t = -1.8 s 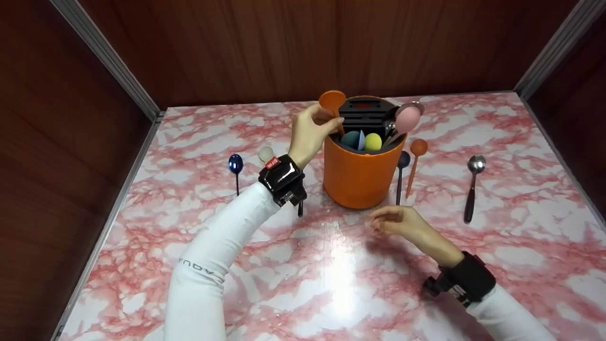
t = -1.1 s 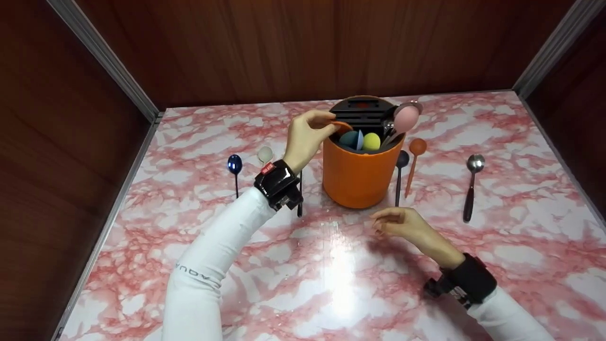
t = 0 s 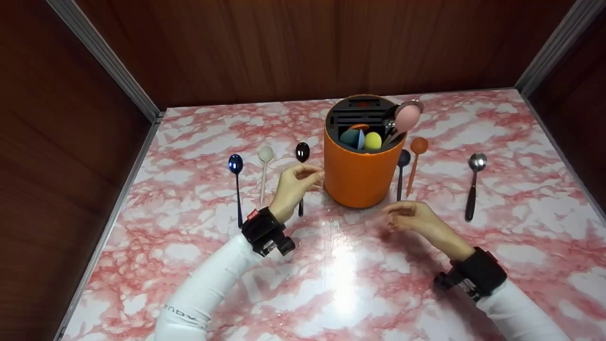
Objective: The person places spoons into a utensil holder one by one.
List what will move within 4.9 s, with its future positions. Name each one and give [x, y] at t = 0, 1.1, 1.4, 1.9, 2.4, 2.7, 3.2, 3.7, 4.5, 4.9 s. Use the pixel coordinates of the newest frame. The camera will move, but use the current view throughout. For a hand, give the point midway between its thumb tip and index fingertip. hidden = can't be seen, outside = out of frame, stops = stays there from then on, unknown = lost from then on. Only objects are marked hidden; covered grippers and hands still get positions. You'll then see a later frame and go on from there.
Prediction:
dark navy plastic spoon: [401, 181] [401, 181] [401, 181] [401, 181] [401, 181] [400, 180] [400, 181] [404, 182] [402, 200] [398, 209]
left hand: [328, 170] [344, 200] [347, 206] [353, 214] [354, 216] [356, 217] [362, 220] [368, 221] [378, 226] [383, 230]
right hand: [391, 212] [403, 182] [408, 175] [409, 170] [407, 171] [405, 172] [408, 173] [407, 173] [406, 190] [403, 198]

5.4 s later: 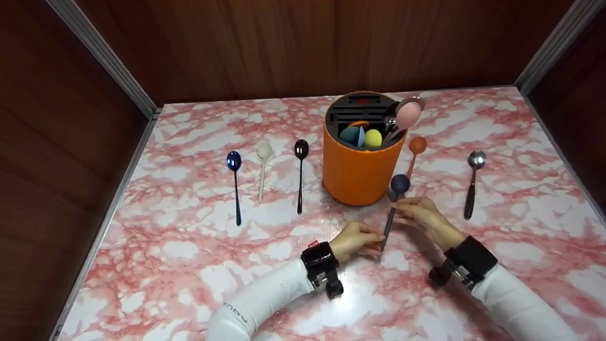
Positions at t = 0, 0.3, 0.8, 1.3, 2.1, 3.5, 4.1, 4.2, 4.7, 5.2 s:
dark navy plastic spoon: [393, 212] [391, 213] [398, 211] [404, 208] [414, 193] [420, 155] [422, 133] [424, 128] [436, 105] [427, 95]
left hand: [389, 235] [390, 238] [393, 240] [396, 239] [399, 226] [397, 188] [395, 172] [394, 171] [385, 179] [376, 193]
right hand: [397, 203] [396, 205] [401, 202] [408, 199] [417, 186] [424, 151] [425, 131] [426, 126] [438, 104] [431, 94]

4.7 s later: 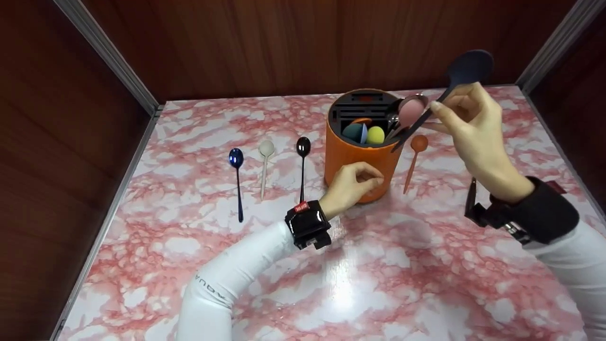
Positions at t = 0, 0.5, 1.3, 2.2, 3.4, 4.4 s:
dark navy plastic spoon: [439, 101] [431, 92] [417, 103] [408, 123] hidden hidden
left hand: [387, 176] [378, 190] [367, 201] [356, 206] [342, 203] [325, 191]
right hand: [441, 101] [434, 90] [419, 102] [410, 121] [417, 150] [413, 175]

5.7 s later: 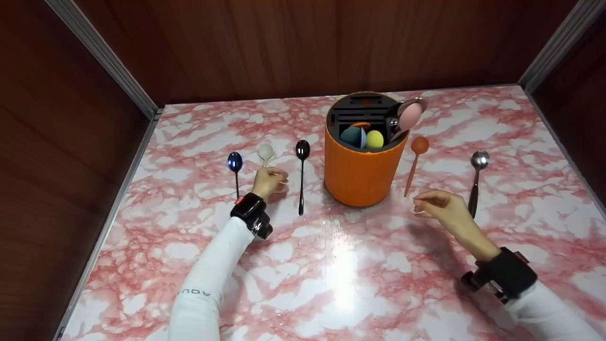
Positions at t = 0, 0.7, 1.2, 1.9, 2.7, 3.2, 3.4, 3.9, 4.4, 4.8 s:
off-white plastic spoon: [264, 168] [264, 172] [264, 172] [265, 172] [273, 178] [280, 181] [282, 183] [294, 188] [305, 195] [311, 200]
left hand: [292, 173] [276, 165] [270, 163] [270, 171] [281, 177] [287, 178] [290, 179] [301, 184] [310, 189] [316, 195]
right hand: [419, 198] [419, 202] [418, 203] [419, 206] [417, 208] [416, 209] [415, 209] [415, 211] [413, 212] [409, 213]

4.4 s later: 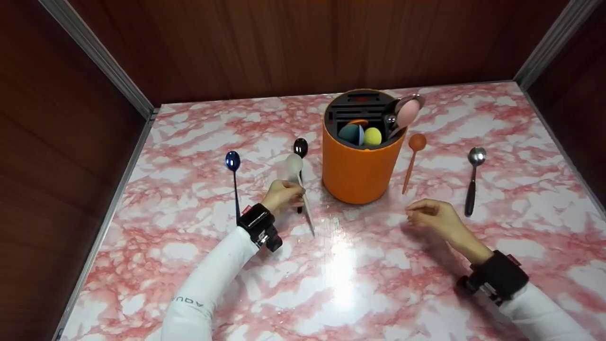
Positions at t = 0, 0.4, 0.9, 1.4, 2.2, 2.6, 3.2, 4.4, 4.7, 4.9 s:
off-white plastic spoon: [304, 193] [310, 198] [320, 205] [327, 211] [333, 214] [337, 216] [337, 217] [339, 209] stops
left hand: [309, 187] [315, 193] [323, 199] [330, 206] [336, 209] [340, 211] [341, 211] [343, 202] [342, 197] [339, 193]
right hand: [412, 209] [407, 209] [400, 211] [389, 213] [363, 229] [358, 234] [358, 235] [361, 231] [363, 228] [364, 225]

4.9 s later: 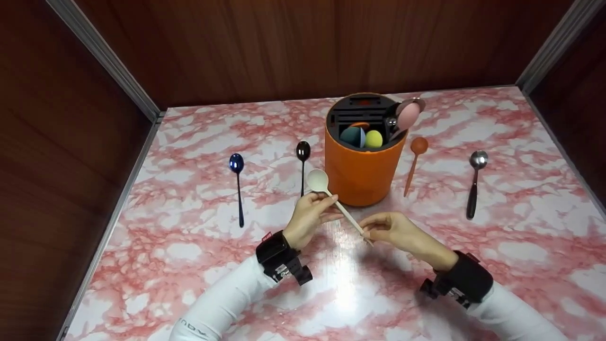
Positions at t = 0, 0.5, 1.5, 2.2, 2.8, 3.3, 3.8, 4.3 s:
off-white plastic spoon: [341, 207] [342, 200] [340, 179] [325, 149] [315, 113] [319, 101] [329, 108] [339, 118]
left hand: [341, 195] [341, 188] [339, 166] [325, 135] [317, 101] [321, 89] [332, 97] [344, 106]
right hand: [365, 227] [369, 221] [369, 203] [372, 204] [379, 208] [384, 209] stops

